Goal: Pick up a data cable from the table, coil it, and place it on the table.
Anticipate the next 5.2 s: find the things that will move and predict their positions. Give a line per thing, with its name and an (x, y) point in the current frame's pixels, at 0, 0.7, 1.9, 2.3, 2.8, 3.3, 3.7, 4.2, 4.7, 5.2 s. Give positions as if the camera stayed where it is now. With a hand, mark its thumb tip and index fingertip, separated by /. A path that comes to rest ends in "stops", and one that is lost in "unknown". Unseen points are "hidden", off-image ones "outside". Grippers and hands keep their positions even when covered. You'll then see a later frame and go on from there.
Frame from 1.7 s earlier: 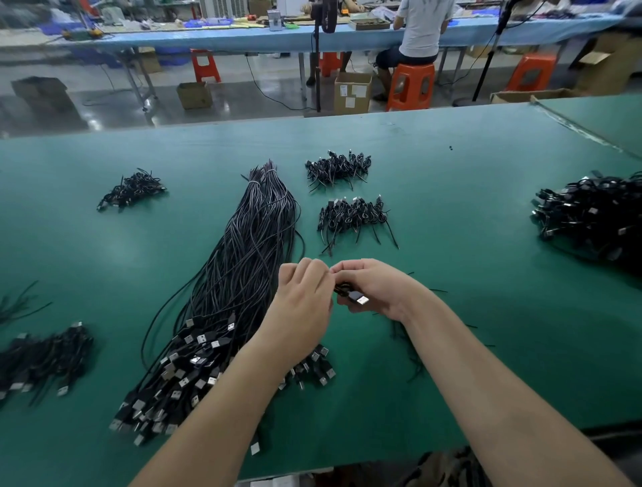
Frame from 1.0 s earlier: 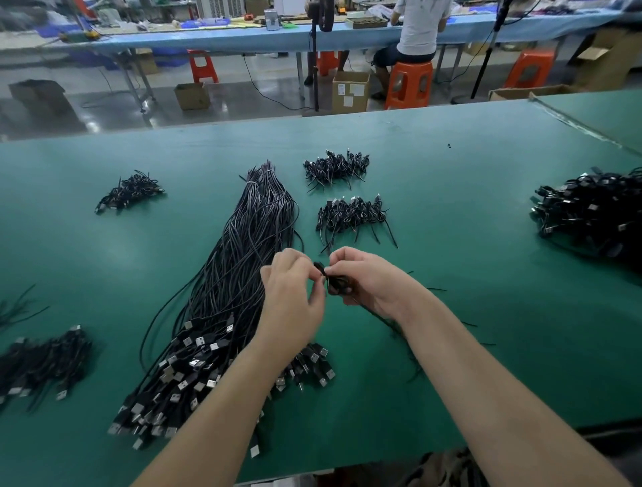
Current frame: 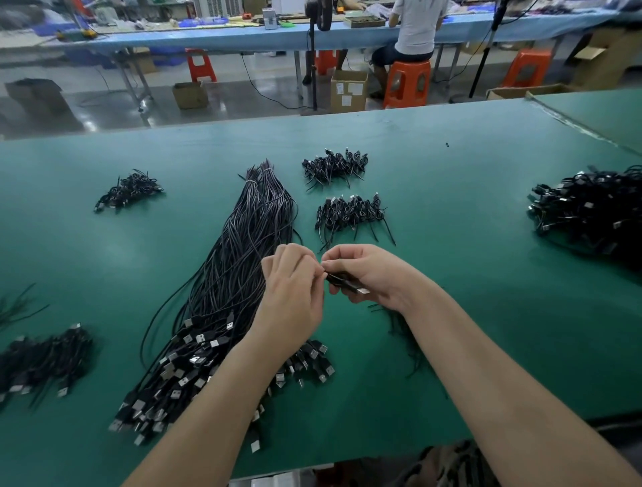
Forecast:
black coiled USB cable: (339, 280) (324, 268) (331, 280) (328, 268) (330, 281) (332, 266) (317, 263) (323, 210) (325, 209) (323, 215)
left hand: (314, 276)/(315, 281) (310, 272)/(309, 275) (321, 274)/(317, 281) (312, 267)/(313, 276) (315, 272)/(314, 277) (325, 285)/(332, 292) (321, 272)/(315, 275) (322, 216)/(316, 223) (327, 219)/(323, 222) (276, 265)/(265, 245)
right hand: (319, 266)/(320, 269) (319, 266)/(313, 265) (325, 261)/(330, 286) (322, 278)/(315, 269) (320, 264)/(322, 285) (331, 253)/(335, 279) (333, 262)/(333, 280) (333, 297)/(340, 286) stops

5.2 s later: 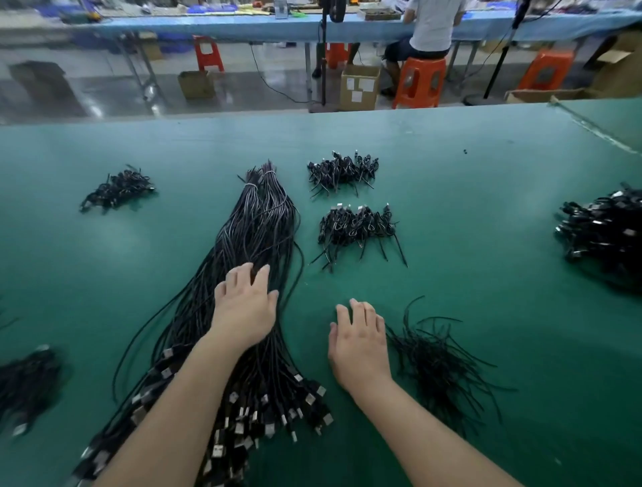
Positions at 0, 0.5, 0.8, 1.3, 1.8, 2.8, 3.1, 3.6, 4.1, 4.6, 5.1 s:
black USB data cable: hidden hidden hidden (270, 323) (284, 340) (289, 338) (311, 316) (324, 311) (349, 277) (352, 291) (315, 312)
left hand: (272, 287)/(261, 262) (256, 312)/(242, 286) (234, 306)/(243, 293) (244, 308)/(244, 291) (245, 312)/(248, 290) (286, 308)/(291, 311) (271, 320)/(271, 325) (268, 301)/(275, 279) (342, 281)/(351, 274) (347, 293)/(351, 315) (322, 278)/(342, 306)
right hand: (336, 327)/(343, 312) (339, 326)/(340, 313) (256, 347)/(267, 351) (271, 326)/(269, 337) (306, 363)/(304, 374) (309, 345)/(317, 374) (378, 286)/(377, 315) (386, 270)/(378, 273) (351, 261)/(356, 269) (352, 239)/(348, 265) (352, 243)/(340, 266)

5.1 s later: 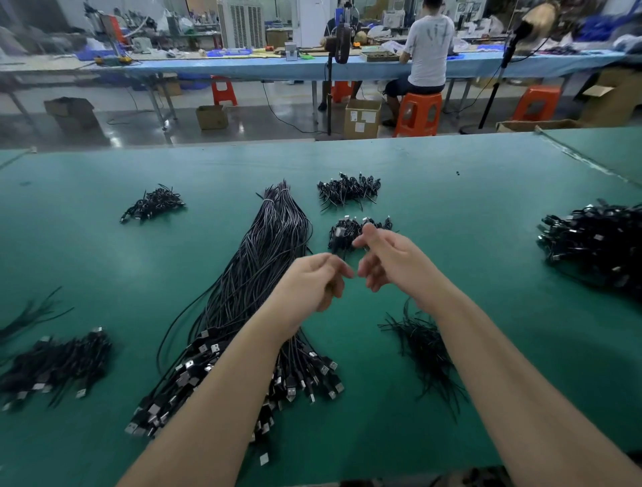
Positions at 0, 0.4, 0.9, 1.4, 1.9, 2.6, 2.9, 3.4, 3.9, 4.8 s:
black USB data cable: (331, 284) (307, 291) (311, 321) (321, 321) (305, 313) (303, 283) (298, 288) (334, 325) (326, 316) (292, 290)
left hand: (336, 259)/(352, 279) (297, 211)/(320, 214) (321, 284)/(351, 293) (321, 305)/(346, 307) (299, 298)/(317, 293) (282, 251)/(302, 246) (282, 248)/(296, 235) (340, 309)/(361, 312) (326, 312)/(341, 311) (273, 266)/(289, 261)
right hand: (360, 227)/(350, 250) (303, 318)/(295, 331) (332, 267)/(319, 266) (327, 272)/(324, 264) (321, 266)/(312, 273) (331, 302)/(322, 304) (306, 326)/(295, 328) (336, 279)/(327, 284) (343, 260)/(332, 263) (326, 311)/(318, 316)

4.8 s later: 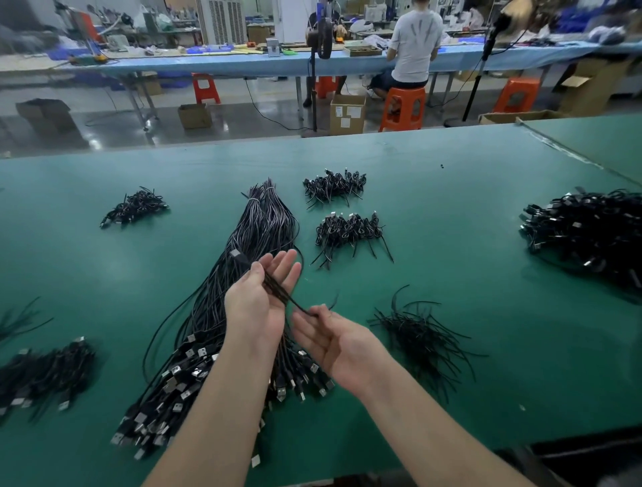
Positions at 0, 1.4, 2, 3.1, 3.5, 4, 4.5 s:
black USB data cable: (278, 289) (301, 302) (308, 306) (332, 313) (336, 310) (329, 319) (321, 329)
left hand: (258, 266)/(274, 261) (295, 279)/(312, 277) (304, 281)/(318, 278) (325, 297)/(338, 305) (332, 291)/(315, 290) (338, 306)/(328, 314) (323, 313)/(321, 324)
right hand: (313, 309)/(305, 315) (322, 309)/(311, 309) (327, 338)/(326, 330) (324, 328)/(322, 321) (329, 322)/(326, 324) (330, 333)/(329, 342) (323, 322)/(314, 341)

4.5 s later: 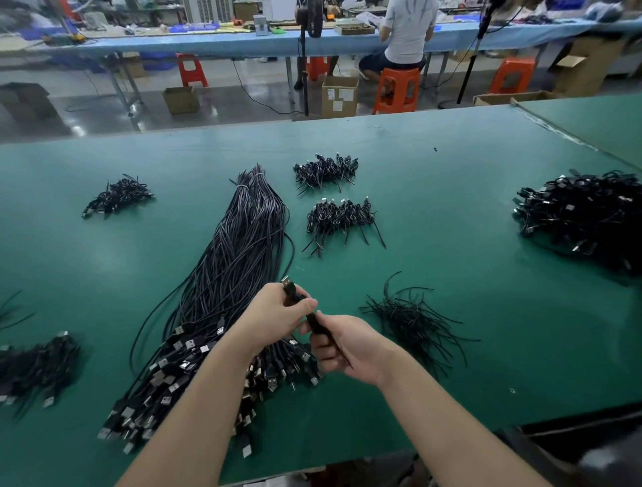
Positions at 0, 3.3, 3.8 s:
black USB data cable: (311, 318) (326, 297) (314, 301)
black twist tie: hidden (316, 280) (322, 299)
left hand: (313, 302)/(311, 313) (312, 279)/(315, 271) (311, 304)/(320, 305)
right hand: (313, 311)/(304, 331) (327, 305)/(325, 321) (317, 310)/(317, 329)

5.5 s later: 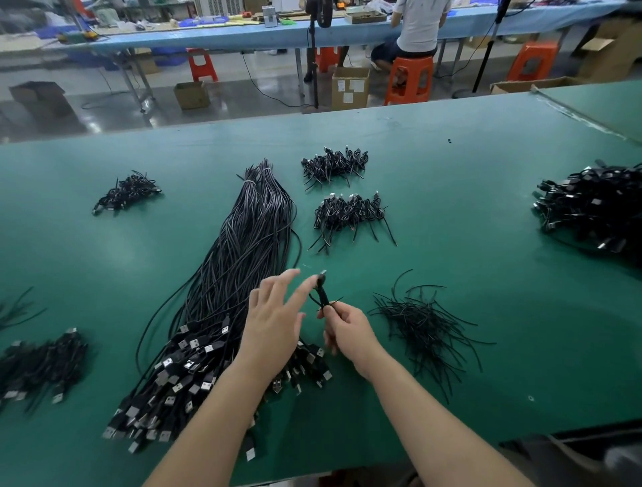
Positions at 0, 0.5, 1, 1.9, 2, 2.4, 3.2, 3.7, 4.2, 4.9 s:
black USB data cable: (323, 299) (320, 314) (318, 319) (314, 325) (313, 325) (315, 327) (319, 309) (319, 289) (340, 283) (318, 277)
black twist tie: (329, 303) (328, 307) (324, 311) (317, 314) (317, 314) (316, 311) (312, 302) (313, 283) (324, 273) (314, 281)
left hand: (299, 318)/(307, 278) (309, 321)/(320, 306) (318, 306)/(317, 313) (314, 316)/(315, 318) (313, 315)/(314, 317) (314, 309)/(315, 313) (306, 303)/(309, 305) (313, 286)/(313, 288) (318, 280)/(319, 277) (317, 284)/(315, 289)
right hand: (327, 309)/(319, 322) (322, 314)/(320, 328) (320, 322)/(314, 333) (316, 325)/(318, 337) (316, 322)/(320, 336) (322, 329)/(315, 331) (311, 314)/(309, 314) (319, 284)/(314, 285) (323, 276)/(316, 274) (322, 281)/(313, 273)

